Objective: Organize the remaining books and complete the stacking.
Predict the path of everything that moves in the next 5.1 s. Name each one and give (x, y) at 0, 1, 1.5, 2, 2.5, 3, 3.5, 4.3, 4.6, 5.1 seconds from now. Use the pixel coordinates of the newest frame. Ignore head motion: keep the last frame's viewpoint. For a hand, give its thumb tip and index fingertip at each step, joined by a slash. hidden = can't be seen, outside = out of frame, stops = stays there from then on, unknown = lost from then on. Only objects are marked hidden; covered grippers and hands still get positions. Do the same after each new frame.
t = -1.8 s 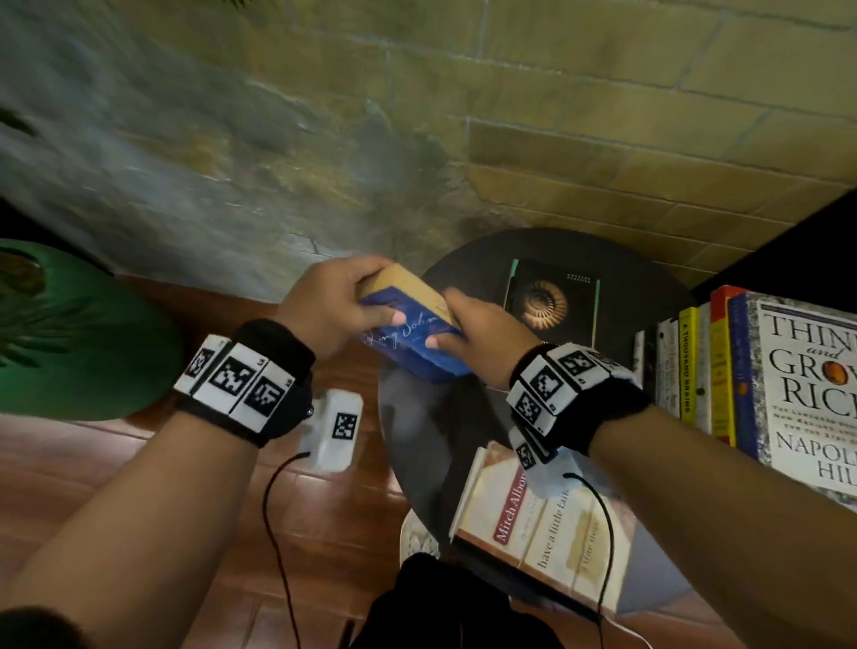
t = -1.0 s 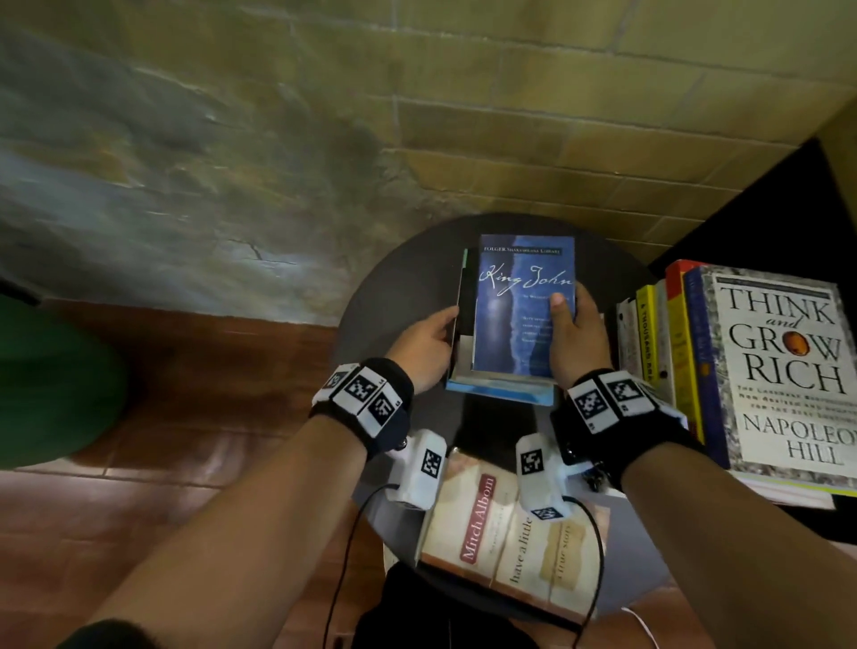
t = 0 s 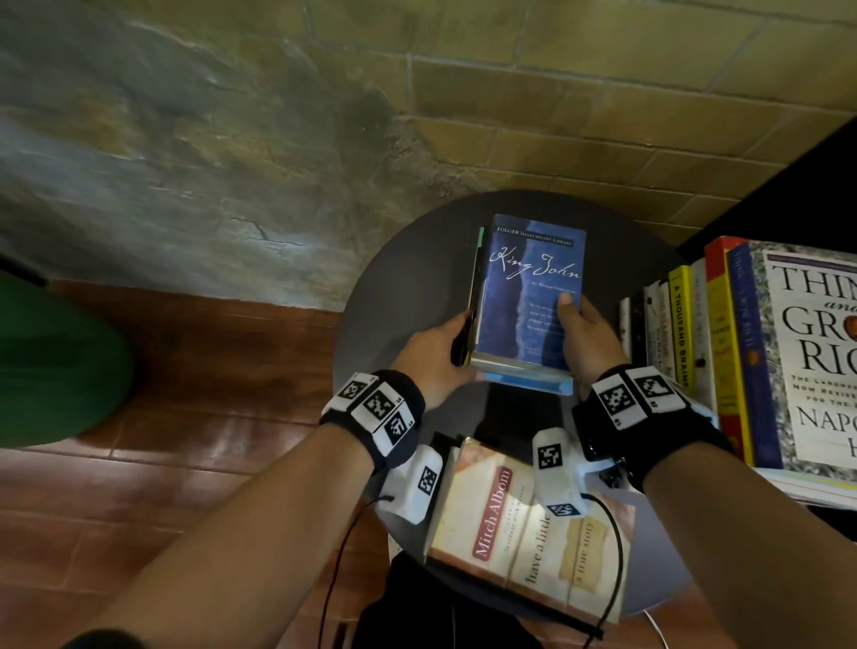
blue King John paperback: (530, 293) (518, 292) (495, 284) (495, 295) (504, 339) (535, 456) stops
cream Mitch Albom book: (530, 530) (530, 530) (530, 530) (530, 530) (530, 530) (521, 524) (532, 492) (613, 381) (601, 378) (578, 404)
black Man's Search for Meaning book: hidden hidden hidden hidden (497, 592) (502, 586) (502, 558) (524, 437) (522, 443) (504, 463)
yellow Tempest paperback: hidden hidden hidden hidden hidden hidden hidden (527, 528) (534, 526) (466, 532)
book pile with dark top cover and light blue base: (522, 380) (518, 377) (503, 371) (505, 386) (510, 425) (488, 442) stops
left hand: (485, 376)/(480, 311) (494, 375)/(474, 310) (486, 364)/(466, 296) (484, 375)/(462, 309) (477, 409)/(449, 334) (451, 468)/(452, 480) (455, 570)/(442, 547) (457, 517)/(421, 495) (509, 547)/(432, 495) (455, 555)/(418, 561)
right hand: (560, 290)/(546, 294) (571, 270)/(568, 286) (532, 269)/(523, 295) (515, 285)/(507, 314) (512, 322)/(503, 345) (510, 526)/(521, 492) (546, 513)/(548, 470) (625, 413)/(627, 371) (616, 396)/(637, 367) (594, 420)/(612, 391)

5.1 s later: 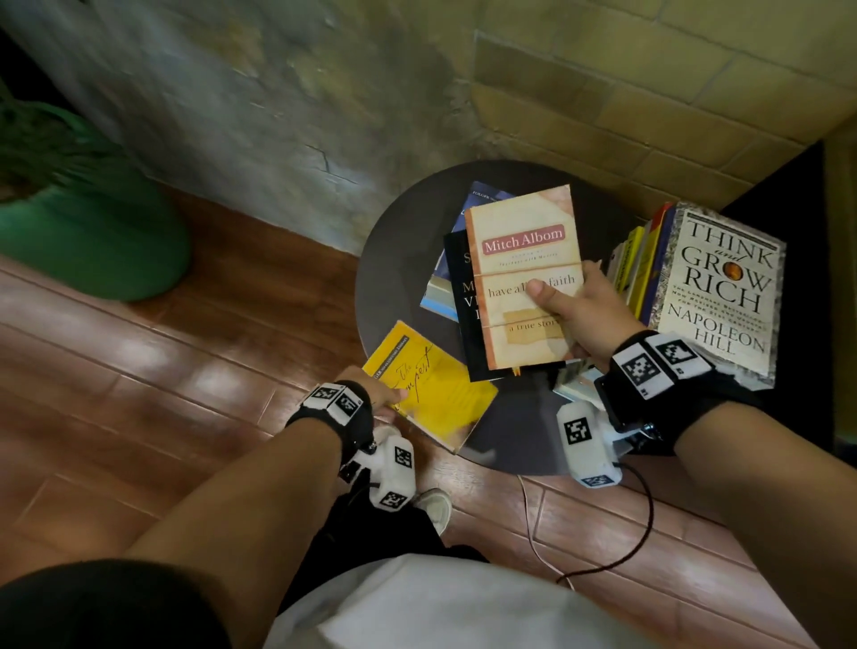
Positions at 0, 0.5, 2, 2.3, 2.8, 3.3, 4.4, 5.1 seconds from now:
cream Mitch Albom book: (526, 277) (568, 232) (539, 215) (539, 214) (537, 220) (509, 215) (516, 210) (515, 200)
black Man's Search for Meaning book: (466, 301) (495, 253) (484, 215) (480, 210) (483, 210) (465, 216) hidden (487, 269)
yellow Tempest paperback: (430, 384) (428, 280) (460, 213) (467, 179) (467, 179) (467, 179) (471, 168) (465, 192)
left hand: (417, 397)/(388, 405) (410, 242)/(405, 237) (471, 291)/(465, 222) (473, 278)/(460, 205) (472, 273)/(461, 198) (467, 263)/(469, 193) (497, 174)/(475, 180) (485, 279)/(461, 199)
right hand: (531, 280)/(552, 273) (572, 227)/(585, 228) (540, 206)/(546, 214) (545, 201)/(551, 208) (543, 211)/(547, 219) (521, 213)/(524, 208) (543, 205)/(538, 200) (511, 176)/(555, 154)

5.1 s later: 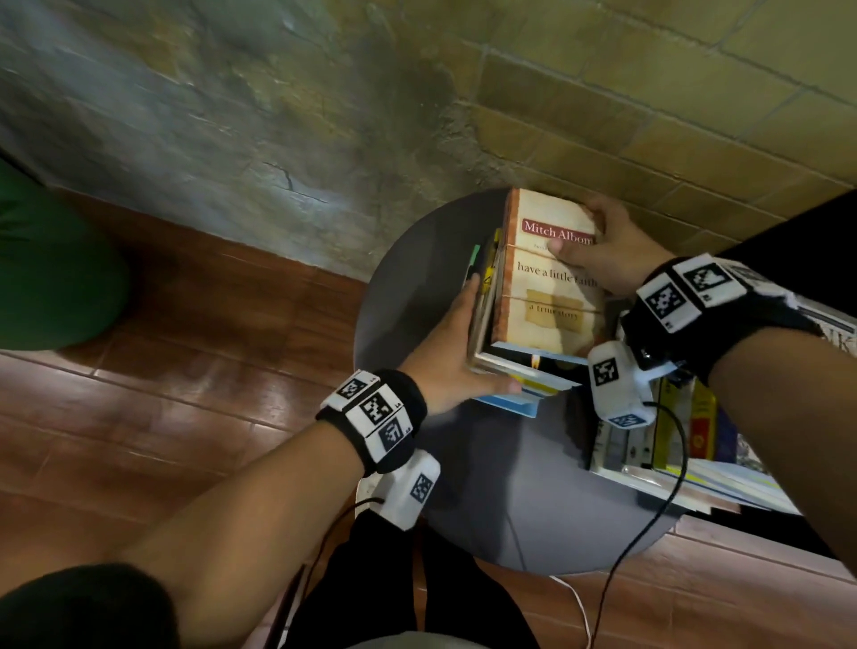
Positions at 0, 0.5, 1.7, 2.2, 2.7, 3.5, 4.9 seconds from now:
cream Mitch Albom book: (552, 274) (550, 283) (543, 294) (538, 291) (544, 295) (544, 296) (511, 273)
yellow Tempest paperback: (490, 265) (496, 248) (491, 260) hidden hidden hidden hidden
book pile with dark top cover and light blue base: (509, 403) (509, 403) (478, 391) (483, 396) (491, 398) (496, 395) (470, 380)
left hand: (531, 390)/(484, 272) (519, 385)/(489, 268) (476, 261)/(462, 256) (511, 256)/(508, 272) (510, 263)/(476, 250) (509, 252)/(485, 260) (443, 277)/(492, 292)
right hand: (544, 242)/(588, 206) (513, 248)/(534, 234) (583, 190)/(599, 224) (583, 269)/(525, 296) (601, 259)/(541, 274) (631, 270)/(556, 276) (555, 285)/(496, 308)

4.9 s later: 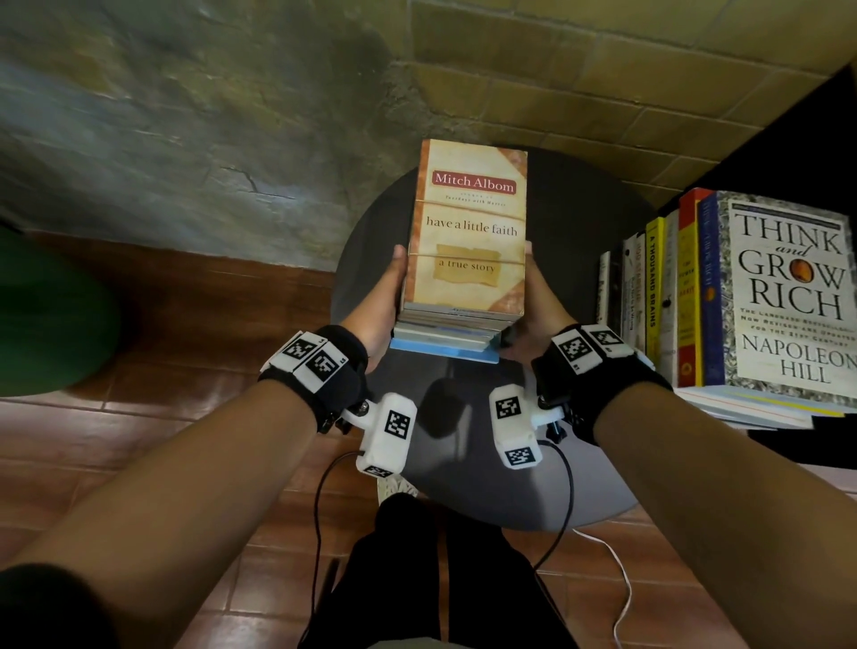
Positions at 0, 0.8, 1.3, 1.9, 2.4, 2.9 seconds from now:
book stack topped by Think and Grow Rich: (757, 305) (757, 305) (757, 305) (709, 292) (643, 256) (645, 254)
left hand: (398, 244)/(453, 253) (489, 418)/(491, 423) (642, 359)/(596, 361) (615, 326)/(631, 343) (558, 293)/(577, 313) (552, 300)/(555, 304)
right hand: (519, 235)/(466, 271) (579, 404)/(567, 428) (783, 388)/(756, 411) (741, 342)/(691, 353) (683, 311)/(637, 315) (684, 298)/(628, 322)

